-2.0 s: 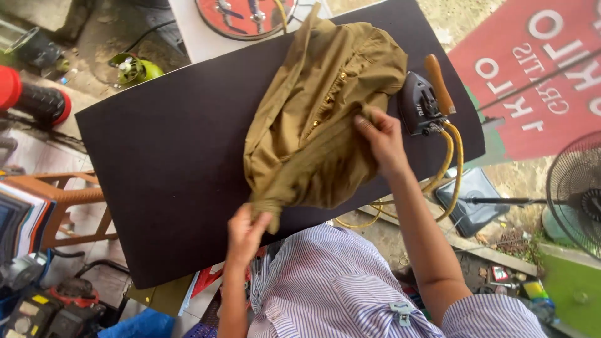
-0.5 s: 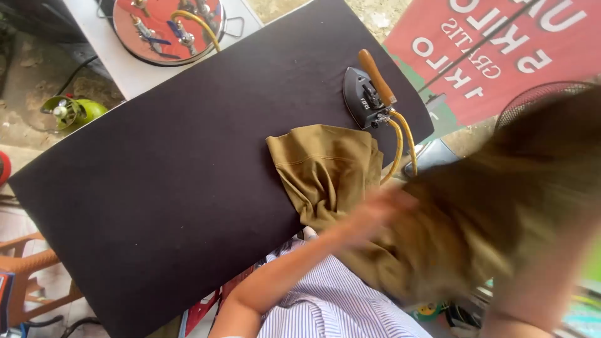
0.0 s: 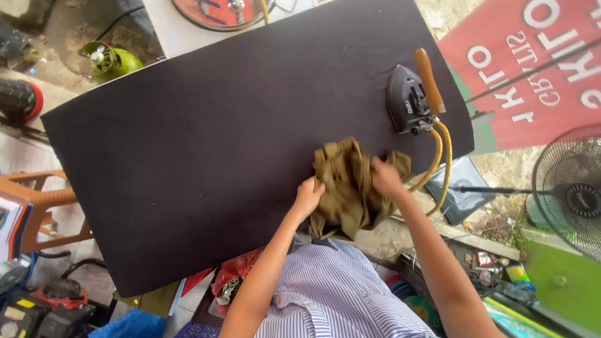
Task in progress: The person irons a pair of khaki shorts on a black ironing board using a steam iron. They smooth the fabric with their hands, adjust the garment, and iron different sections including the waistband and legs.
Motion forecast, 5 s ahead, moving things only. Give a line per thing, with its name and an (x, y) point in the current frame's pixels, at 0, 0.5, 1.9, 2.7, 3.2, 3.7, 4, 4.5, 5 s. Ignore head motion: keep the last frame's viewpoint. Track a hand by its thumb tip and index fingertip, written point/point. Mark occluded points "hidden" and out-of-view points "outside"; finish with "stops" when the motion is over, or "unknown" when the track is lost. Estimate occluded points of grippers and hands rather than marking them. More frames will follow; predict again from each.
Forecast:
khaki garment with elastic waistband: (352, 186) (300, 201) (218, 176) (214, 171) (191, 220) (251, 158) (243, 128) (243, 141) (243, 142)
left hand: (325, 189)/(322, 187) (209, 235)/(210, 234) (125, 148)/(109, 148) (104, 120)/(80, 115) outside (83, 147)/(65, 161) (95, 150)/(94, 165) (99, 164)/(85, 163) (90, 167)/(86, 174)
right hand: (372, 176)/(370, 170) (367, 142)/(376, 148) (242, 117)/(253, 112) (334, 165)/(330, 162) (394, 172)/(393, 173) unknown

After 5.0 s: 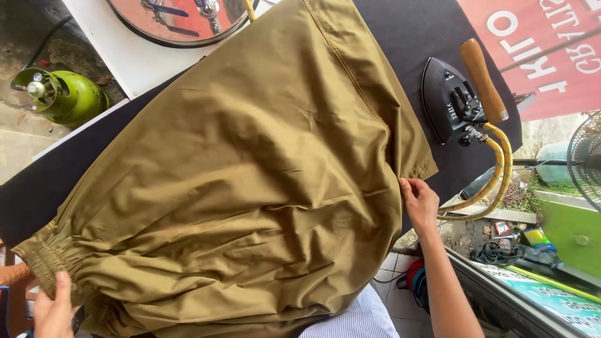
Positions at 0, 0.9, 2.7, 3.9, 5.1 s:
khaki garment with elastic waistband: (249, 192) (259, 195) (288, 183) (265, 177) (285, 165)
left hand: (59, 268)/(57, 273) (52, 287)/(59, 288) (47, 251)/(42, 257) (113, 169)/(103, 158) (180, 157)/(153, 140)
right hand: (400, 180)/(402, 184) (428, 165)/(450, 164) unknown

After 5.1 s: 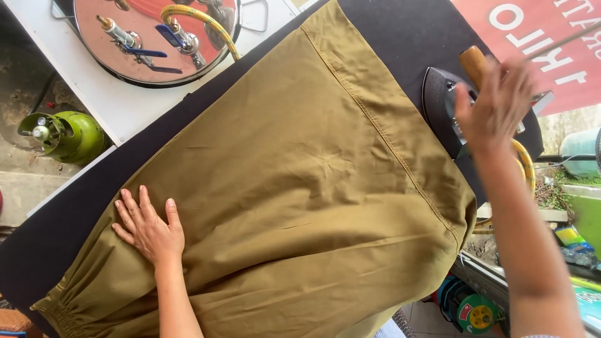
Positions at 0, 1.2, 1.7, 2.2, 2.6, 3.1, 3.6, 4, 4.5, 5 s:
khaki garment with elastic waistband: (282, 197) (280, 202) (284, 193) (289, 197) (288, 197) (298, 189) (281, 190) (278, 204) (268, 207) (259, 210)
black steam iron with wooden handle: (449, 105) (449, 105) (449, 105) (449, 105) (449, 105) (449, 105) (452, 102) (415, 100) (353, 85) (338, 77)
left hand: (171, 202)/(142, 189) (244, 178)/(219, 155) (243, 180)/(219, 157) (243, 179)/(219, 157) (243, 178)/(220, 156) (294, 171)/(278, 147) (329, 172)/(313, 147) (203, 183)/(182, 169) (186, 190)/(164, 177) (185, 191)/(162, 178)
right hand: (455, 93)/(478, 68) (386, 158)/(388, 143) (454, 200)/(465, 203) (435, 197)/(438, 203) (449, 189)/(463, 190) (458, 197)/(469, 199) (484, 103)/(483, 96) (452, 97)/(453, 95) (362, 70)/(369, 63) (348, 54)/(346, 52)

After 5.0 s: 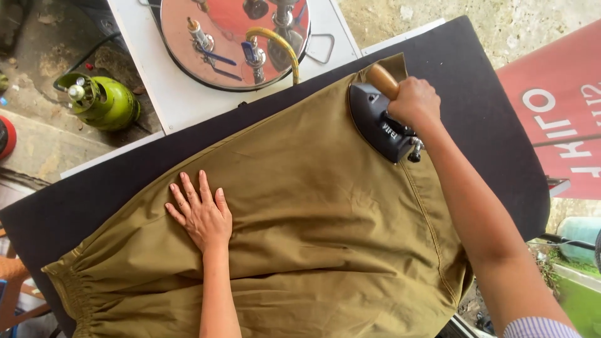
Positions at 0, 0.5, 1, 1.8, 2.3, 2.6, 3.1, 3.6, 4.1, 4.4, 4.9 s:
khaki garment with elastic waistband: (282, 225) (274, 230) (277, 228) (271, 235) (271, 235) (271, 239) (288, 233) (294, 244) (295, 239) (281, 228) (271, 234)
black steam iron with wooden handle: (382, 119) (383, 92) (318, 149) (346, 101) (271, 168) (265, 150) (225, 213) (231, 239) (183, 244) (138, 250) (330, 143)
left hand: (219, 191)/(201, 173) (219, 189)/(200, 172) (219, 192)/(201, 174) (218, 188)/(199, 170) (209, 195)/(185, 182) (207, 193)/(186, 182) (89, 272)/(62, 283) (66, 265)/(78, 270) (78, 264)/(94, 262) (52, 274)/(69, 270) (60, 270)/(74, 268)
right hand: (400, 103)/(398, 100) (400, 78)/(406, 67) (330, 145)/(331, 143) (356, 81)/(366, 71) (279, 160)/(284, 157) (268, 136)/(272, 135) (224, 212)/(228, 207) (232, 239)/(236, 234) (177, 253)/(181, 248) (118, 270)/(120, 267) (335, 131)/(342, 126)

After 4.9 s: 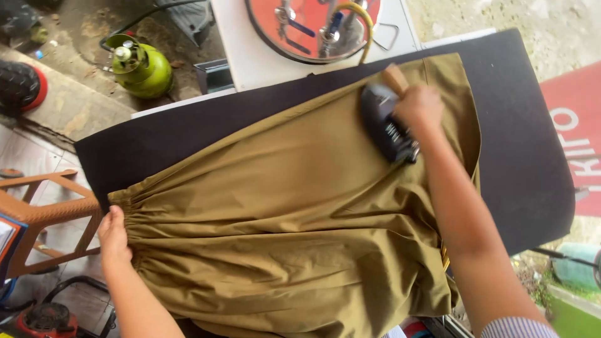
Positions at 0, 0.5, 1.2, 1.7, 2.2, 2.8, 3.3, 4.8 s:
khaki garment with elastic waistband: (305, 207) (301, 209) (298, 203) (314, 192) (286, 199) (317, 197) (330, 210) (315, 211)
black steam iron with wooden handle: (389, 120) (409, 128) (524, 167) (535, 165) stops
left hand: (114, 205)/(121, 207) (111, 201)/(114, 207) (117, 201)/(113, 206) (94, 197)/(86, 196) (88, 176)/(88, 182) (130, 274)/(104, 291) (149, 336)/(153, 326) (282, 275)/(259, 259)
right hand: (398, 108)/(402, 106) (433, 116)/(431, 111) (543, 154)/(572, 134) (482, 129)/(493, 139) unknown

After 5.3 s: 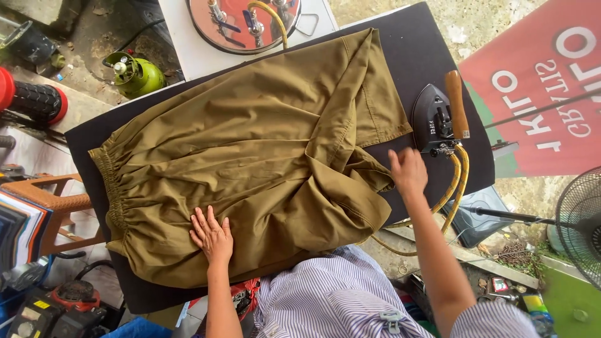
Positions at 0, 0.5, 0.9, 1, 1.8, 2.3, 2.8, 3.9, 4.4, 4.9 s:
black steam iron with wooden handle: (439, 119) (439, 119) (439, 119) (439, 119) (439, 119) (439, 119) (439, 119) (439, 119) (434, 115) (359, 115)
left hand: (226, 218)/(208, 206) (227, 219)/(208, 207) (228, 219)/(208, 207) (227, 219)/(208, 207) (230, 218)/(208, 207) (229, 219)/(208, 207) (225, 197)/(213, 182) (212, 159)/(189, 149) (221, 150)/(206, 143) (216, 129)/(214, 121)
right hand: (389, 152)/(399, 161) (406, 146)/(407, 147) (380, 180)/(389, 182) (371, 187)/(380, 187) (375, 150)/(378, 143) (359, 139)/(365, 122) (395, 95)/(401, 86) (434, 92)/(458, 75) (447, 111)/(452, 109) (372, 106)/(376, 102)

